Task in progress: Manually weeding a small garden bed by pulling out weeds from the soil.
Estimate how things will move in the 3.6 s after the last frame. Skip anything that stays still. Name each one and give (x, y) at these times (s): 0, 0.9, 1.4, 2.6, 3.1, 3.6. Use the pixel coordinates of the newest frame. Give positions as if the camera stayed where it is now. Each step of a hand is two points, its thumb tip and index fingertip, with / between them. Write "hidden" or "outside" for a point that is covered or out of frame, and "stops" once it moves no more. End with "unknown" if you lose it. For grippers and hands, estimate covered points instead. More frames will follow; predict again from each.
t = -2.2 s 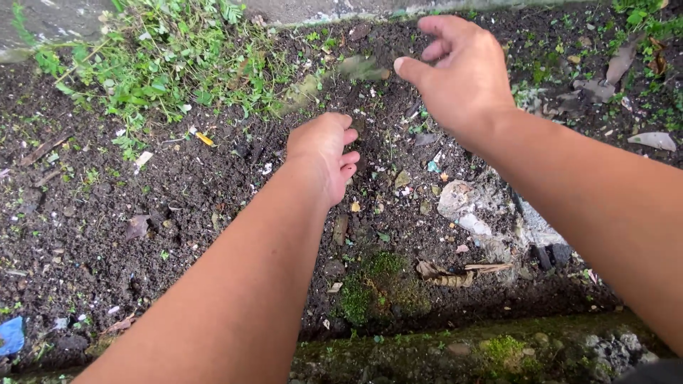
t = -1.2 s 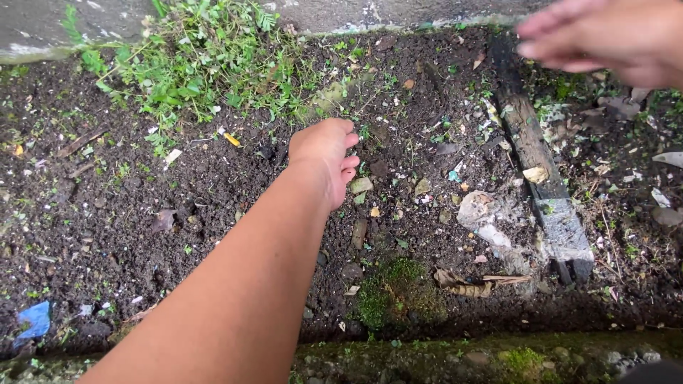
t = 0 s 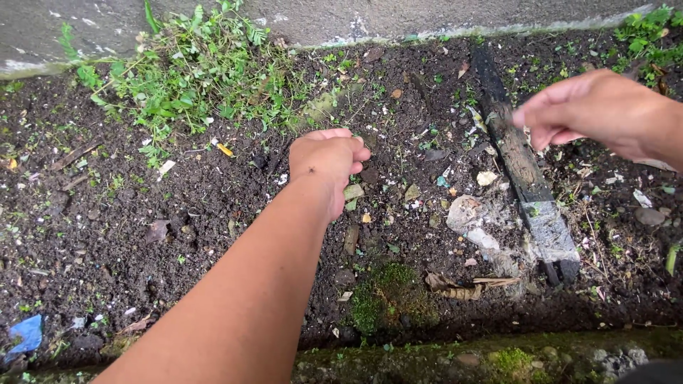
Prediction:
left hand: (358, 143)/(357, 135) (367, 151)/(361, 139) (364, 152)/(359, 141) (358, 155)/(355, 146) (359, 159)/(356, 148) (360, 153)/(356, 146)
right hand: (518, 103)/(509, 123) (583, 128)/(601, 111) (578, 122)/(591, 106) (459, 71)/(464, 47) (593, 93)/(616, 101) unknown

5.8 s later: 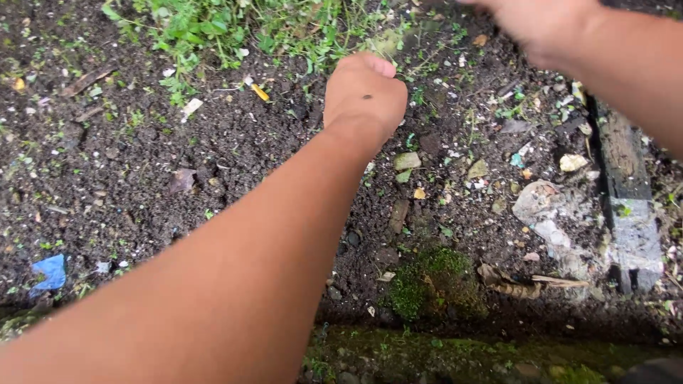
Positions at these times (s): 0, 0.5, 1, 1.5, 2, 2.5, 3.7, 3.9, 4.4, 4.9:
left hand: (387, 87)/(387, 75) (398, 79)/(401, 65) (305, 36)/(274, 20) (449, 93)/(420, 50) (313, 29)/(292, 19) (334, 85)/(329, 54) (383, 101)/(385, 87) (402, 97)/(411, 85) (330, 17)/(328, 9) (401, 59)/(405, 32)

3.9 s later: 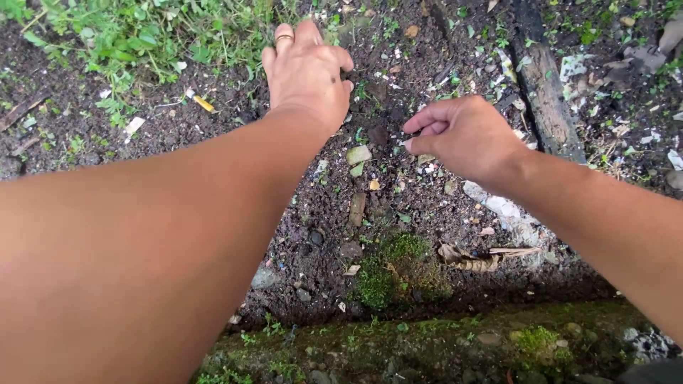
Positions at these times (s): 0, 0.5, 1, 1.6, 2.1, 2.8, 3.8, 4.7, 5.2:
left hand: (344, 89)/(349, 76) (257, 17)/(253, 9) (336, 52)/(337, 25) (259, 67)/(239, 8) (289, 106)/(283, 47) (272, 110)/(282, 99) (301, 66)/(327, 88) (314, 173)/(323, 166) (311, 173)/(316, 175)
right hand: (411, 151)/(409, 139) (420, 148)/(416, 134) (414, 145)/(410, 133) (371, 53)/(370, 7) unknown

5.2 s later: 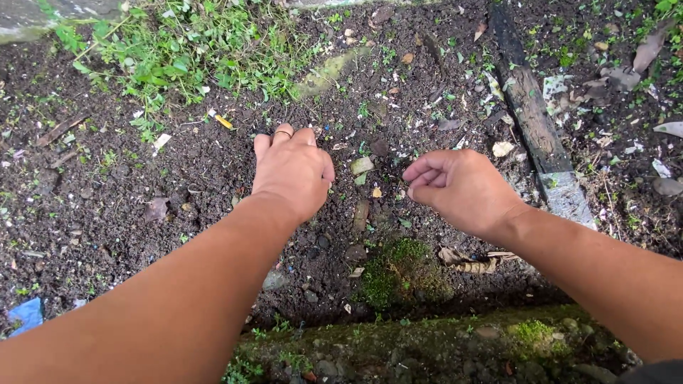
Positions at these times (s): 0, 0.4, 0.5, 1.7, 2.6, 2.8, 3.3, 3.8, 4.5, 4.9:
left hand: (321, 185)/(326, 186) (211, 9)/(227, 14) unknown
right hand: (412, 194)/(406, 184) (445, 193)/(441, 184) (446, 191)/(443, 182) (414, 89)/(410, 86) (420, 109)/(419, 106) (429, 111)/(426, 107) (419, 170)/(421, 159) (431, 180)/(433, 169) (454, 179)/(455, 163) (446, 140)/(455, 102)

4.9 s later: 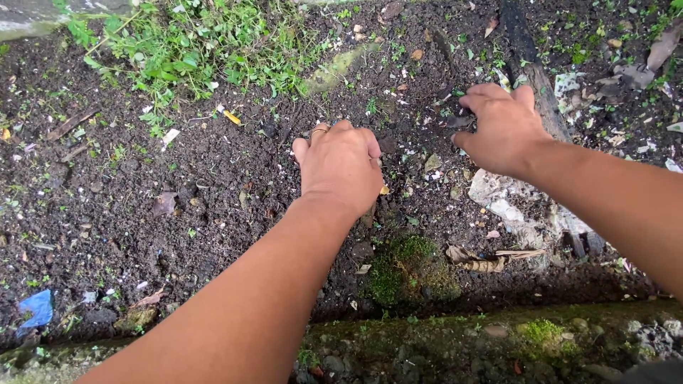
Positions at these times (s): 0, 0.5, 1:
left hand: (367, 168)/(373, 163) (368, 160)/(373, 155) (349, 147)/(352, 142)
right hand: (456, 137)/(467, 99) (437, 139)/(449, 87) (532, 82)/(548, 67)

